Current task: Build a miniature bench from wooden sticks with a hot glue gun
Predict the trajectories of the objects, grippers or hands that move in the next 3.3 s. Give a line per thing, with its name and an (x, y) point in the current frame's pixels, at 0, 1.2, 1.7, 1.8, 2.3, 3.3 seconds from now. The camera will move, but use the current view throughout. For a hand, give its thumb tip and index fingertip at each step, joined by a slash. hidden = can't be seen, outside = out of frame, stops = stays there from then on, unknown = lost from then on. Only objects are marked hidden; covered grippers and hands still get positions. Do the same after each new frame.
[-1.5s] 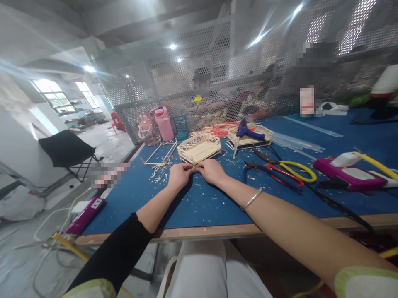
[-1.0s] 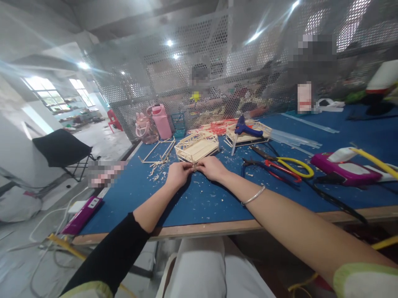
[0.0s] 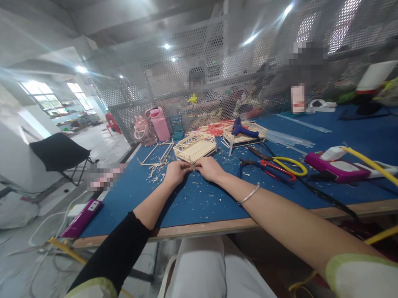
left hand: (191, 169)/(192, 167) (192, 171)/(194, 166) (191, 173)/(194, 167) (185, 171)/(189, 165) (168, 211)/(170, 201) (175, 203)/(177, 199)
right hand: (195, 168)/(191, 169) (194, 169)/(192, 170) (202, 168)/(196, 168) (204, 158)/(201, 158) (261, 205)/(275, 230) (250, 134)/(249, 132)

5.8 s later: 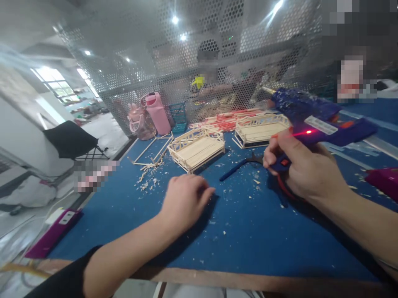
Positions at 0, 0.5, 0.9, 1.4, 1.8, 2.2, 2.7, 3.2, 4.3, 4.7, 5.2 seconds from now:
miniature wooden stick bench: (197, 150) (197, 149) (196, 147) (194, 148) (193, 148) (193, 149) (193, 149) (193, 149) (188, 145) (206, 165) (197, 178)
blue hot glue gun: hidden hidden (299, 137) (254, 153) (236, 160) (258, 137) (224, 158) (242, 146) (255, 123) stops
short wooden stick piece: hidden hidden hidden hidden hidden hidden hidden hidden (185, 173) (185, 198) (171, 184)
left hand: (213, 187)/(207, 192) (197, 173)/(187, 183) (190, 171)/(185, 179) (187, 170)/(180, 176) (186, 174)/(181, 175) (177, 179)/(181, 178) (186, 171)/(185, 171) (185, 172)/(181, 168) (168, 156)/(172, 158) (174, 171)/(174, 178) (172, 178)/(179, 183)

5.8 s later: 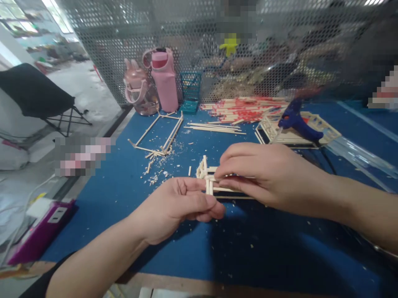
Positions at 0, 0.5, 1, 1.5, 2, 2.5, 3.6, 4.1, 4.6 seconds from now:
miniature wooden stick bench: (233, 182) (251, 181) (256, 193) (255, 195) (256, 197) (255, 196) (253, 193) stops
short wooden stick piece: (211, 188) (211, 208) (226, 237) (224, 243) (230, 245) (229, 247) (233, 250) (232, 248) (229, 248)
left hand: (225, 201)/(223, 201) (227, 220)/(235, 216) (247, 250)/(242, 226) (247, 261)/(245, 233) (236, 252)/(242, 228) (246, 263)/(255, 237) (264, 277)/(256, 236) (257, 266)/(253, 230) (258, 276)/(256, 243)
right hand: (222, 179)/(212, 183) (223, 205)/(222, 219) (244, 252)/(227, 249) (243, 263)/(224, 256) (248, 261)/(224, 257) (243, 252)/(231, 256) (241, 244)/(224, 237) (240, 239)/(227, 237) (239, 244)/(227, 247)

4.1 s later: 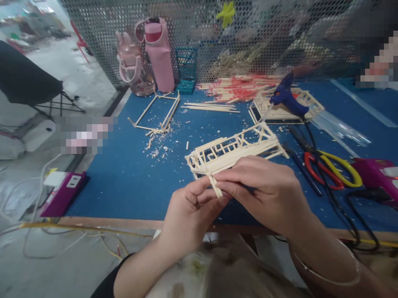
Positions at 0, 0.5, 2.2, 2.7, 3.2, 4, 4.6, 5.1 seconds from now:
miniature wooden stick bench: (236, 153) (236, 153) (216, 145) (212, 143) (206, 139) (217, 134) (221, 136) (223, 137)
long wooden stick: hidden hidden hidden (198, 104) (340, 25) (220, 185) (220, 190) (219, 181)
left hand: (234, 196)/(234, 178) (233, 197)/(236, 186) (181, 178)/(192, 170) unknown
right hand: (223, 179)/(214, 182) (222, 183)/(214, 188) (210, 181)/(203, 181) (206, 110)/(207, 114) (329, 34)/(310, 67) (225, 194)/(211, 190) (223, 200)/(210, 194) (216, 179)/(211, 189)

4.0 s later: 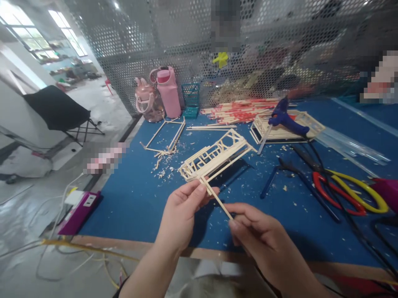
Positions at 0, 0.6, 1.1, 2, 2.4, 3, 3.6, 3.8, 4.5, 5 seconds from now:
miniature wooden stick bench: (216, 159) (220, 160) (222, 161) (203, 161) (195, 170) stops
blue-handled cutting pliers: (292, 178) (292, 178) (292, 178) (292, 178) (292, 178) (292, 178) (291, 170) (286, 174) (291, 181) (289, 212)
long wooden stick: (224, 208) (224, 213) (222, 204) (237, 202) (287, 220) (249, 178) (236, 165) (237, 163) (343, 179) (264, 147)
left hand: (211, 184)/(211, 183) (216, 189)/(212, 182) (218, 192)/(213, 185) (204, 198)/(200, 190) (199, 216)/(202, 201) (218, 205)/(222, 213) (228, 199)/(226, 203) (229, 198)/(230, 204) (282, 221)/(286, 237) (257, 187)/(252, 195)
right hand: (228, 218)/(215, 212) (226, 224)/(215, 217) (218, 202)/(214, 212) (233, 201)/(230, 215) (244, 215)/(249, 224) (284, 192)/(279, 173) (271, 178)/(279, 191) (285, 184)/(296, 199) (285, 214)/(254, 180) (332, 255)/(276, 197)

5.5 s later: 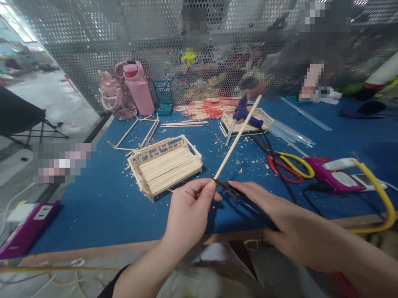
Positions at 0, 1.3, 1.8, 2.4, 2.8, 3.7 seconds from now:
blue-handled cutting pliers: (240, 197) (236, 193) (243, 203) (260, 184) (247, 213) hidden
long wooden stick: (237, 139) (239, 147) (232, 162) (255, 155) (242, 163) (218, 166)
short splintered stick piece: hidden hidden hidden (194, 214) (209, 191) (217, 189)
left hand: (217, 182)/(221, 191) (218, 190)/(219, 212) (222, 193)/(222, 213) (202, 212)/(204, 230) (216, 183)/(220, 188) (226, 189)/(225, 195)
right hand: (266, 222)/(228, 185) (254, 213)/(233, 195) (261, 218)/(244, 214) (282, 227)/(262, 215) (276, 234)/(258, 231) unknown

